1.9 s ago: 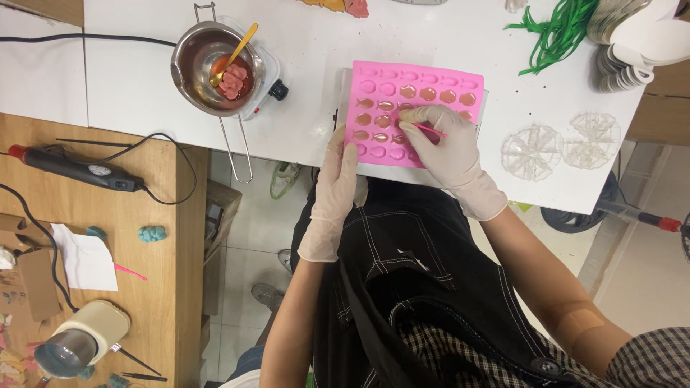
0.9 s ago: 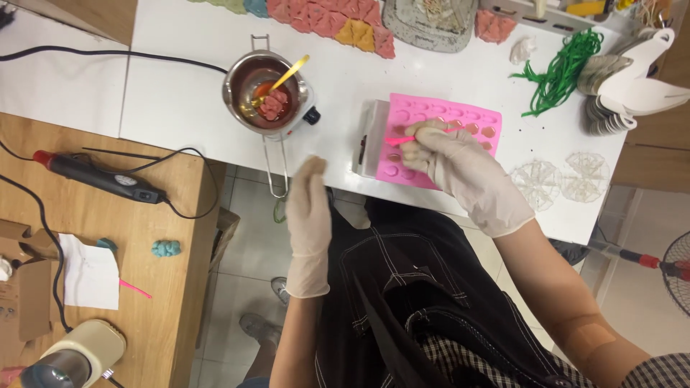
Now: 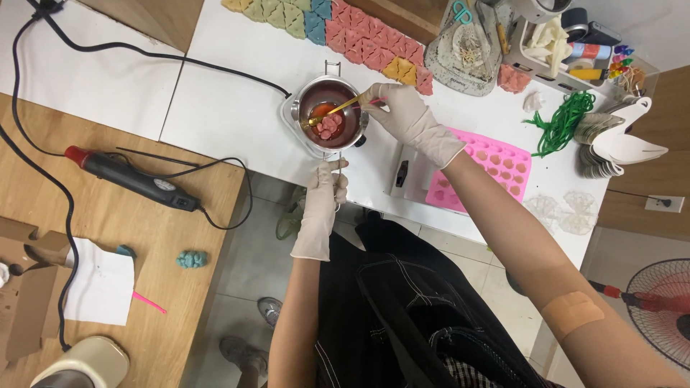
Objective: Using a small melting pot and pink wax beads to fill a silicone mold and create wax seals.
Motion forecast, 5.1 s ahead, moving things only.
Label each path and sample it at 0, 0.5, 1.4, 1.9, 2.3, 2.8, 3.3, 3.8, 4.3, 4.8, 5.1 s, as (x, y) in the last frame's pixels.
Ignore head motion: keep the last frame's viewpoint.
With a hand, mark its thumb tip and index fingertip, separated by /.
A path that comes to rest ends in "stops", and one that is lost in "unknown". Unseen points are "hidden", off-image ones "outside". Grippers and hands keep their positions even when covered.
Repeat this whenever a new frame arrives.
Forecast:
small pink plastic spatula: (377, 103) (376, 109) (499, 129) (559, 184) (534, 196) (529, 197) (522, 195) (520, 192) (530, 186) (543, 173) (499, 147)
steel melting pot with wire handle: (330, 113) (329, 112) (347, 117) (361, 119) stops
left hand: (325, 163)/(346, 164) (324, 161)/(344, 164) (324, 165)/(339, 170) (327, 183)/(326, 173) (426, 192)/(418, 176) (435, 196)/(426, 183) (432, 199)/(424, 186) (433, 200)/(424, 187) (430, 200)/(421, 187) (413, 197)/(404, 180) (345, 191)/(309, 181)
right hand: (363, 109)/(365, 101) (368, 111)/(369, 106) (499, 126)/(487, 127) (546, 187)/(542, 182) (526, 200)/(527, 194) (522, 203)/(519, 193) (515, 202)/(513, 192) (513, 199)/(511, 189) (522, 191)/(521, 183) (548, 172)/(551, 171) (496, 152)/(487, 144)

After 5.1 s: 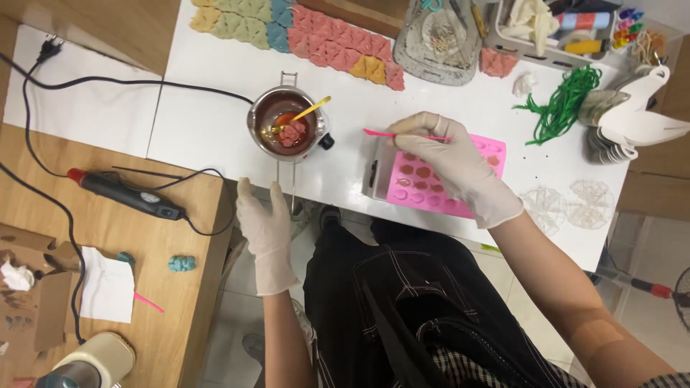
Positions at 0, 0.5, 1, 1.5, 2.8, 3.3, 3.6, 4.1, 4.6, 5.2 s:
small pink plastic spatula: (405, 136) (329, 126) (335, 124) (388, 114) (460, 184) (457, 190) (449, 194) (367, 146) (330, 127) (352, 114)
left hand: (275, 186)/(244, 179) (283, 167)/(305, 167) (284, 164)/(306, 162) (281, 165)/(295, 163) (408, 192)/(398, 170) (406, 194)/(397, 171) (395, 188)/(388, 165) (268, 170)/(279, 169) (274, 166)/(301, 162) (274, 163)/(300, 164)
right hand: (402, 141)/(395, 133) (324, 132)/(318, 122) (337, 132)/(329, 125) (385, 114)/(377, 113) (452, 182)/(456, 175) (449, 187)/(454, 182) (443, 193)/(439, 183) (361, 149)/(355, 140) (322, 131)/(320, 126) (342, 120)/(337, 115)

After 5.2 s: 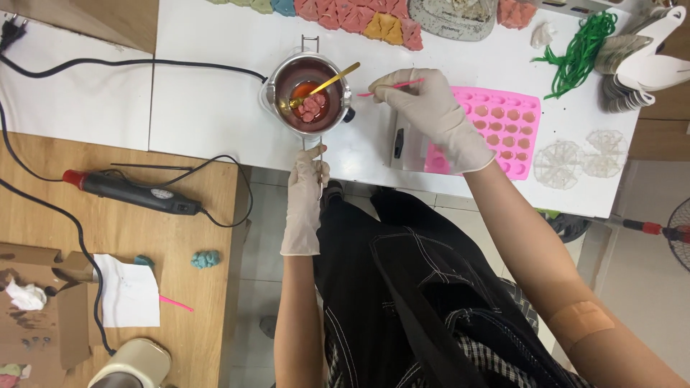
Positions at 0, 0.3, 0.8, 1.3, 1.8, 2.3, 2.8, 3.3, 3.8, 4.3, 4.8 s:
small pink plastic spatula: (390, 87) (488, 64) (605, 109) (562, 162) (530, 149) (443, 149) (420, 146) (381, 158) (357, 142) (350, 132) (344, 135)
thin metal pick with wooden handle: outside outside outside outside outside outside outside outside (446, 36) (378, 124) (364, 130)
steel melting pot with wire handle: (308, 94) (313, 93) (338, 97) stops
left hand: (302, 149)/(326, 148) (299, 153)/(318, 149) (276, 178)/(262, 168) (426, 165)/(414, 148) (443, 182)/(441, 165) (442, 166)/(441, 152) (412, 146)/(417, 140) (378, 167)/(381, 160) (360, 152)/(363, 145) (347, 143)/(352, 138) (341, 145)/(343, 137)
right hand: (381, 95)/(372, 89) (489, 56)/(472, 55) (608, 103)/(591, 99) (554, 175)/(553, 155) (542, 148)/(529, 142) (467, 154)/(453, 146) (482, 173)/(458, 152) outside outside (391, 133)/(388, 125) (368, 138)/(363, 128)

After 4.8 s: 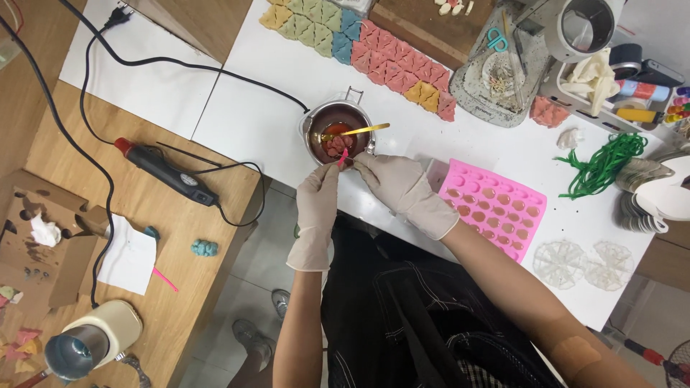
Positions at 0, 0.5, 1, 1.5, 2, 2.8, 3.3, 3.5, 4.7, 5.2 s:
small pink plastic spatula: (341, 163) (339, 165) (333, 159) (337, 155) (337, 155) (336, 149) (337, 150) (337, 149) (320, 179) (321, 180)
thin metal pick with wooden handle: (360, 163) (360, 159) (360, 156) (356, 157) (360, 152) (365, 147) (366, 150) (367, 146) (378, 158) (380, 162)
left hand: (335, 170)/(339, 164) (333, 172)/(339, 167) (331, 164)/(331, 165) (333, 160)/(336, 160) (333, 161)/(335, 158) (335, 166)/(332, 149) (336, 164)/(331, 144) (337, 166)/(331, 145) (334, 181)/(333, 183) (336, 182)/(336, 184)
right hand: (359, 170)/(358, 161) (362, 165)/(361, 157) (358, 162)/(365, 159) (354, 165)/(359, 160) (359, 160)/(365, 152) (362, 151)/(368, 146) (363, 158)/(370, 151) (364, 154)/(373, 149) (381, 163)/(390, 158) (383, 168)/(392, 163)

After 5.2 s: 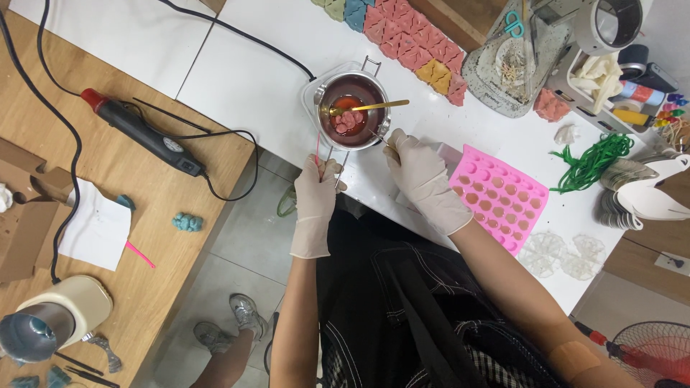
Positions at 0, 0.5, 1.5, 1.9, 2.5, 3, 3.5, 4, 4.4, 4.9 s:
thin metal pick with wooden handle: (388, 144) (394, 151) (397, 148) (393, 150) (398, 155) (393, 150) (395, 153) (399, 157) (396, 157) (401, 154)
right hand: (387, 151)/(396, 147) (392, 154)/(400, 152) (391, 151)/(400, 146) (392, 154)/(395, 146) (399, 162)/(405, 158) (387, 152)/(397, 148) (390, 153)/(400, 150) (397, 159)/(407, 158) (391, 158)/(400, 154) (393, 157)/(401, 149)

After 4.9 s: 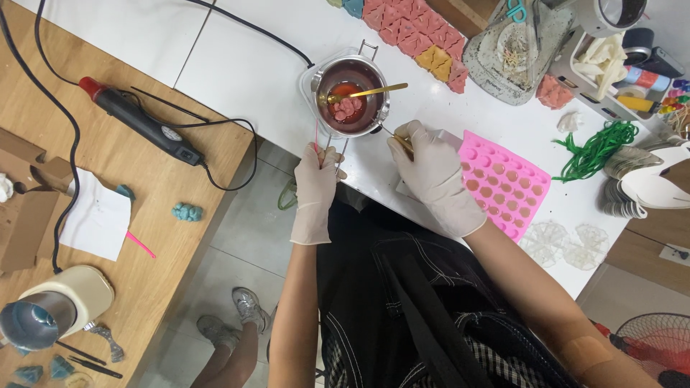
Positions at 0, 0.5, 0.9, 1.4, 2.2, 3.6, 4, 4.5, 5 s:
small pink plastic spatula: (316, 145) (315, 146) (314, 145) (314, 145) (312, 144) (417, 178) (437, 190) (517, 191) (533, 207)
thin metal pick with wooden handle: (399, 140) (386, 139) (389, 142) (390, 143) (389, 145) hidden hidden (636, 52) hidden
steel melting pot with wire handle: (350, 96) (351, 95) (351, 95) (350, 94) (349, 94) (484, 65) stops
left hand: (332, 150)/(329, 157) (333, 149)/(330, 155) (332, 149)/(330, 151) (332, 148)/(329, 156) (330, 148)/(328, 148) (419, 189)/(425, 198) (441, 200)/(448, 202) (513, 201)/(511, 203) (534, 221)/(522, 218)
right hand: (391, 143)/(400, 136) (379, 138)/(386, 136) (385, 141)/(391, 140) (394, 143)/(398, 145) (385, 152)/(395, 147) (535, 50)/(540, 50) (545, 81)/(534, 63) (535, 210)/(540, 187) (522, 209)/(535, 197)

